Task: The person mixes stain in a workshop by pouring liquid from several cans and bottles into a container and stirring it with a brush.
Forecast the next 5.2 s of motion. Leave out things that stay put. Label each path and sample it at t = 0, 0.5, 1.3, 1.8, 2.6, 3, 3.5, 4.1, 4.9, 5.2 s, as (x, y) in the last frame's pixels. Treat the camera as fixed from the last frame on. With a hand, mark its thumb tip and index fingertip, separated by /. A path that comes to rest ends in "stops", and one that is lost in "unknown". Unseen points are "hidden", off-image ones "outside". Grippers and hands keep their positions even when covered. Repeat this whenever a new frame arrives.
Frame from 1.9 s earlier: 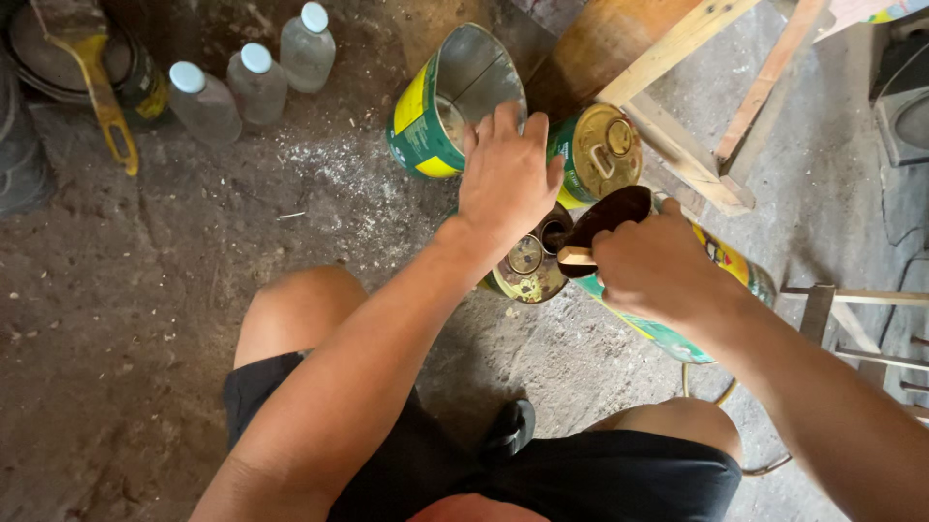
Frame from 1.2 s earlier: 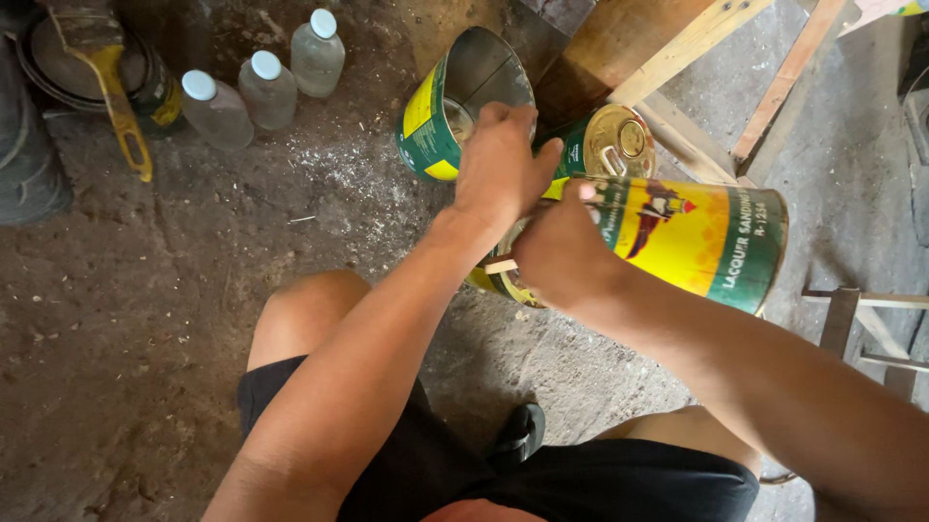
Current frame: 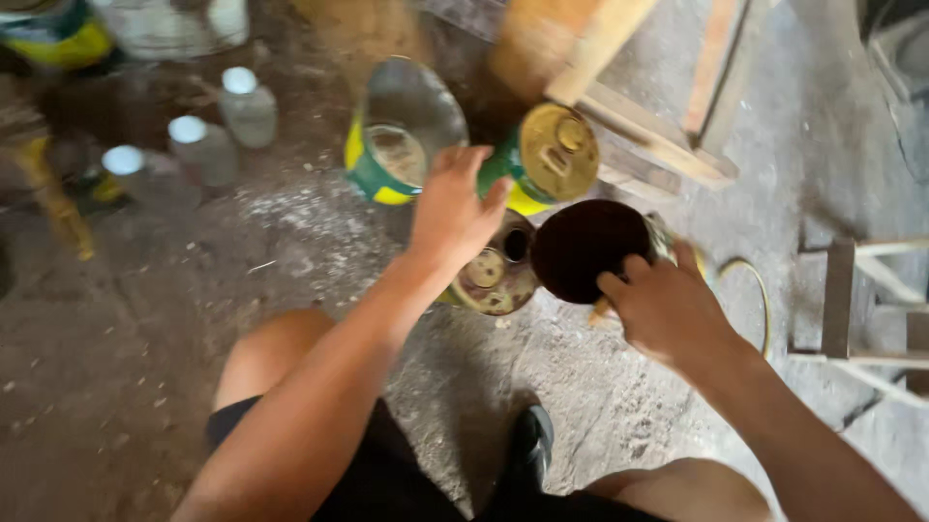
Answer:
open green and yellow lacquer can with dark stained interior: (602, 254) (666, 285) (609, 207) stops
wooden stirring stick: (599, 309) (719, 349) (649, 253) stops
metal spray gun with cup: hidden (653, 242) (653, 242) (658, 309) (628, 335) (641, 318) (572, 287) (373, 314) (384, 316) (382, 309)
round metal spray cup lid: hidden hidden (673, 230) (661, 303) (551, 344) (543, 344) (543, 335) (541, 323) stops
clear glass bottle: (205, 151) (205, 151) (205, 151) (205, 151) (205, 151) (205, 151) (205, 151) (162, 127) (234, 153) (171, 108)
left hand: (504, 182)/(486, 148) (523, 212)/(523, 172) (644, 355)/(646, 326) (697, 338)/(715, 274) (562, 323)/(573, 335) (547, 321)/(557, 338) (543, 324)/(537, 319) (134, 99)/(92, 68) (196, 101)/(162, 88) (136, 68)/(128, 69)
right hand: (632, 308)/(609, 288) (687, 339)/(695, 318) (654, 276)/(680, 268) (663, 341)/(666, 337) (643, 357)/(661, 347) (663, 349)/(670, 346) (608, 355)/(608, 338) (407, 363)/(409, 345) (408, 380)/(413, 346) (386, 360)/(386, 337)

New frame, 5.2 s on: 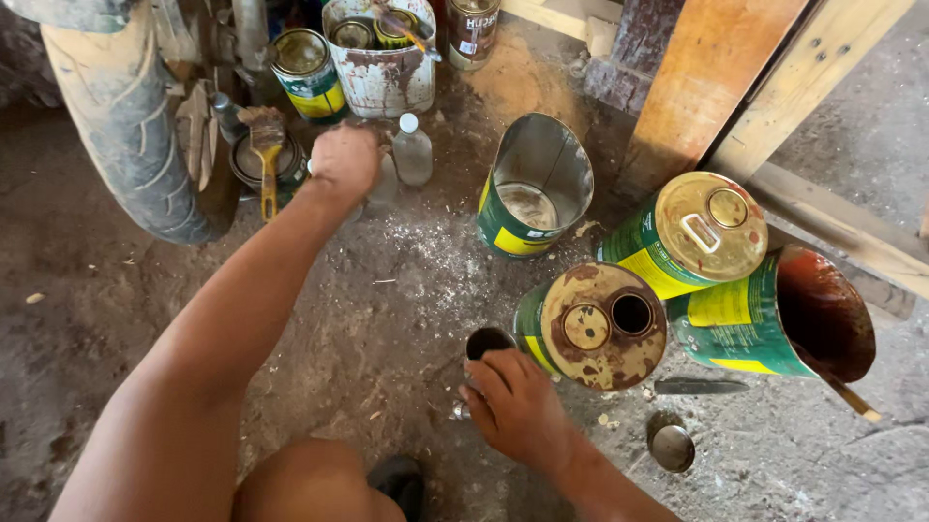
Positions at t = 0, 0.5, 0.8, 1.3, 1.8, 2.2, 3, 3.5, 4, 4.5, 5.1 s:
metal spray gun with cup: (486, 355) (486, 355) (486, 355) (486, 355) (486, 355) (486, 355) (590, 481) (723, 443) (722, 437) (733, 436) (739, 428)
clear glass bottle: (412, 152) (415, 157) (454, 142) (847, 407) (755, 461) (727, 461) (807, 478) (858, 488) (839, 474) (841, 468) (781, 455)
left hand: (367, 148)/(363, 149) (412, 136)/(410, 123) (433, 119)/(420, 105) outside/(894, 310) (683, 416)/(656, 415) (596, 490)/(595, 463) (550, 464)/(562, 459) (659, 436)/(647, 418) (660, 440)/(645, 421) (672, 437)/(654, 416) (684, 426)/(668, 406)
right hand: (467, 395)/(470, 370) (552, 443)/(518, 396) (635, 344)/(655, 299) (711, 416)/(814, 311) (710, 486)/(761, 427) (690, 478)/(738, 431) (771, 484)/(837, 450) (851, 511)/(902, 461) (847, 498)/(883, 446) (852, 489)/(883, 443) (741, 452)/(790, 436)

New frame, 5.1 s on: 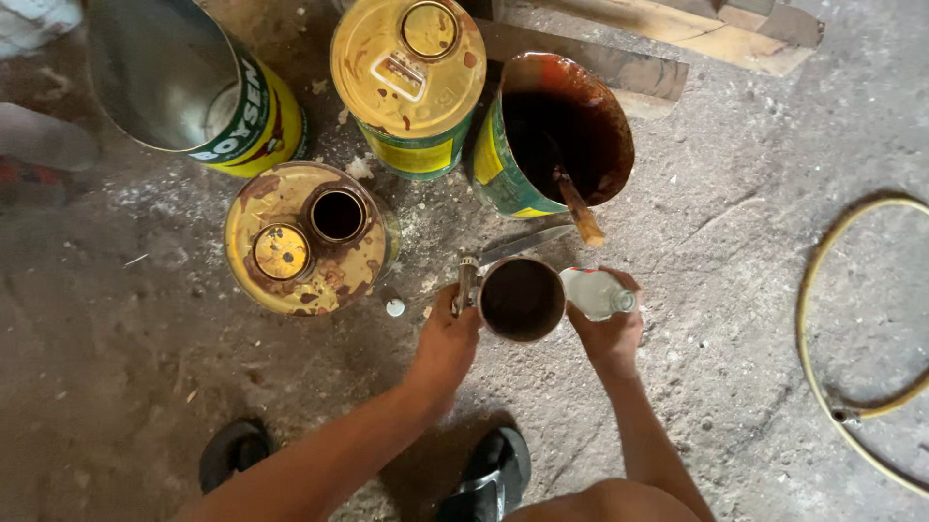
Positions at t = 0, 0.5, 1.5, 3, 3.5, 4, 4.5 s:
metal spray gun with cup: (514, 299) (332, 325) outside (288, 174) (502, 75) (536, 67) (557, 77)
clear glass bottle: (597, 293) (578, 305) stops
small orange-handled paintbrush: hidden hidden outside hidden (744, 21) outside outside
left hand: (474, 311)/(470, 289) (298, 346)/(332, 313) outside (269, 227)/(251, 213) (437, 106)/(415, 97) (470, 82)/(433, 49) (498, 94)/(467, 47)
right hand: (563, 303)/(602, 270) (621, 341)/(702, 308) outside (248, 148)/(268, 108) (589, 62)/(600, 38) (718, 56)/(747, 20) (751, 81)/(776, 52)

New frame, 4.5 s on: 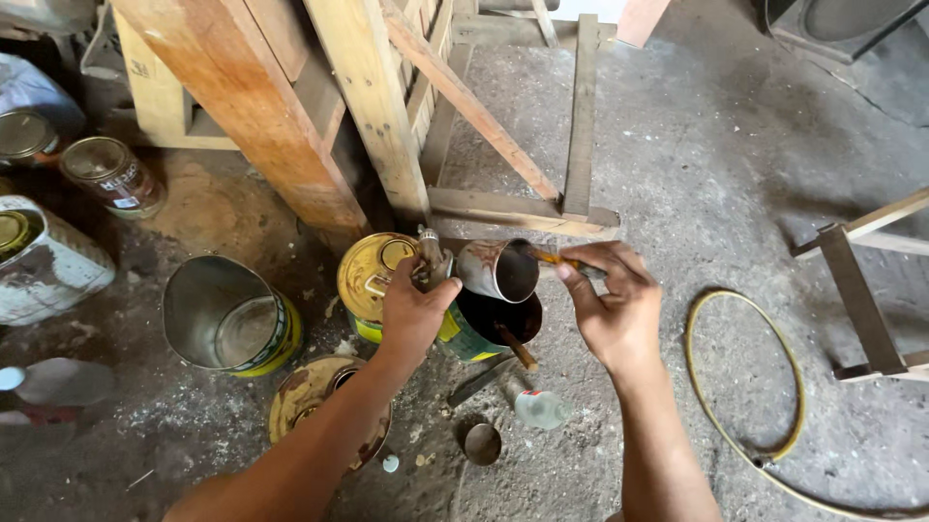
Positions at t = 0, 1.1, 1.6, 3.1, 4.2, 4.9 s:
metal spray gun with cup: (485, 270) (499, 256) (507, 264) (495, 270) (487, 267) (485, 270)
small orange-handled paintbrush: (559, 261) (589, 271) (553, 274) (559, 286) (551, 275) (535, 286)
left hand: (455, 282)/(431, 258) (463, 279)/(450, 264) (472, 289)/(460, 275) (458, 280)/(445, 250) (453, 277)/(435, 245) (451, 278)/(435, 252)
right hand: (567, 271)/(572, 259) (617, 275)/(624, 275) (538, 274)/(543, 263) (555, 282)/(556, 276) (539, 277)/(545, 267) (535, 284)/(541, 276)

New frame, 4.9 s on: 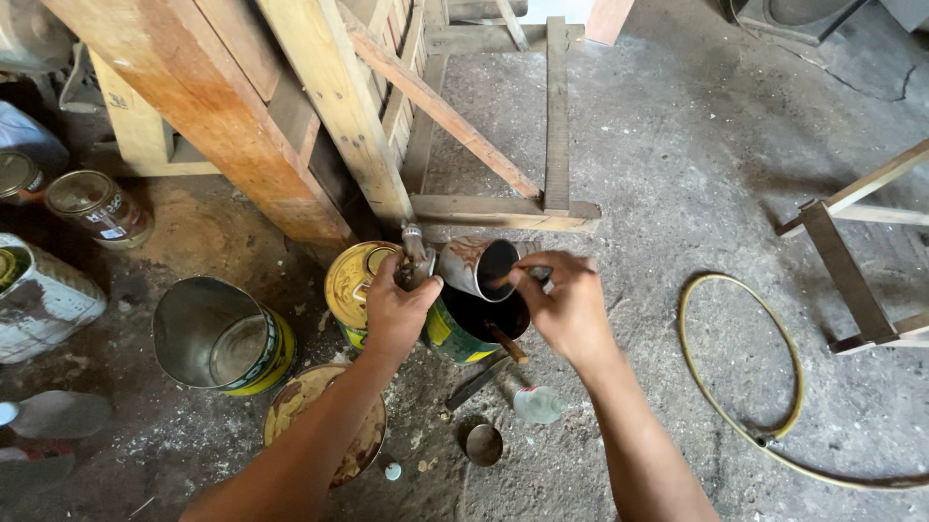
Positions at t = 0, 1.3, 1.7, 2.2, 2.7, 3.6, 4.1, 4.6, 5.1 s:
open green and yellow lacquer can with dark stained interior: (476, 322) (476, 322) (476, 322) (476, 322) (476, 322) (476, 322) (464, 300) (473, 341) (438, 394)
wooden stirring stick: (507, 342) (507, 342) (507, 342) (507, 342) (507, 342) (507, 342) (496, 342) (510, 409) (483, 451)
small round yellow can cap: hidden hidden hidden hidden (296, 437) (296, 437) (310, 421) (308, 422) (281, 403)
metal spray gun with cup: (470, 268) (462, 258) (455, 249) (401, 276) (413, 495) (447, 507) stops
small orange-handled paintbrush: (514, 277) (530, 285) (554, 292) (591, 313) (591, 402) (514, 463) stops
left hand: (437, 278)/(419, 254) (451, 281)/(440, 232) (450, 271)/(420, 226) (362, 325)/(369, 327) outside outside (328, 451)/(291, 407) (318, 455)/(285, 411) (289, 438)/(249, 388)
right hand: (517, 276)/(523, 269) (544, 279)/(545, 275) (575, 282)/(577, 283) (631, 319)/(626, 323) (597, 433)/(589, 429) (551, 412)/(578, 380) (487, 349)/(484, 318) (532, 383)/(505, 363) (511, 426)/(480, 406)

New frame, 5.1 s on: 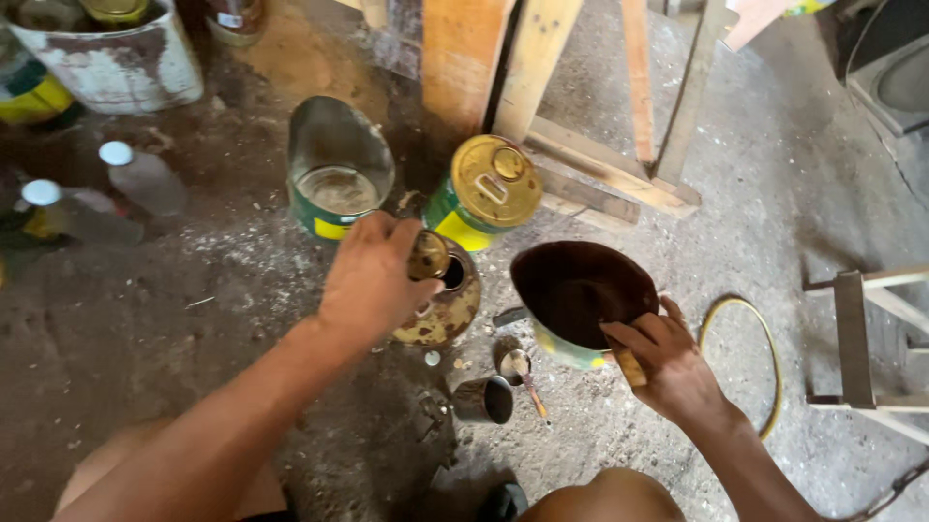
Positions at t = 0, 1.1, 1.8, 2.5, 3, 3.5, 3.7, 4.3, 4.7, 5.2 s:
open green and yellow lacquer can with dark stained interior: (584, 300) (532, 311) (547, 281) (584, 311) (650, 276) (681, 279) (688, 274) (664, 282) (636, 338) (615, 340)
wooden stirring stick: (626, 358) (499, 328) (434, 333) (639, 329) (712, 297) (732, 291) (740, 284) (709, 294) (687, 329) (665, 320)
rusty yellow-topped can with spout: (433, 294) (433, 294) (433, 294) (433, 294) (433, 294) (433, 294) (433, 294) (433, 294) (433, 301) (398, 331)
small round yellow can cap: (427, 255) (416, 245) (422, 249) hidden hidden hidden hidden hidden (455, 282) (455, 282)
left hand: (435, 288)/(417, 228) (419, 277)/(395, 233) (422, 279)/(400, 236) (460, 311)/(452, 271) (502, 271)/(479, 200) (543, 202)/(507, 153) (545, 212)/(518, 166) (522, 243)/(493, 195) (395, 358)/(431, 330) (410, 390)/(407, 339)
right hand: (618, 352)/(605, 325) (543, 341)/(537, 317) (498, 322)/(498, 318) (624, 335)/(616, 318) (667, 304)/(679, 283) (684, 300)/(699, 285) (684, 296)/(699, 281) (669, 311)/(680, 291) (638, 350)/(650, 326) (623, 346)/(634, 323)

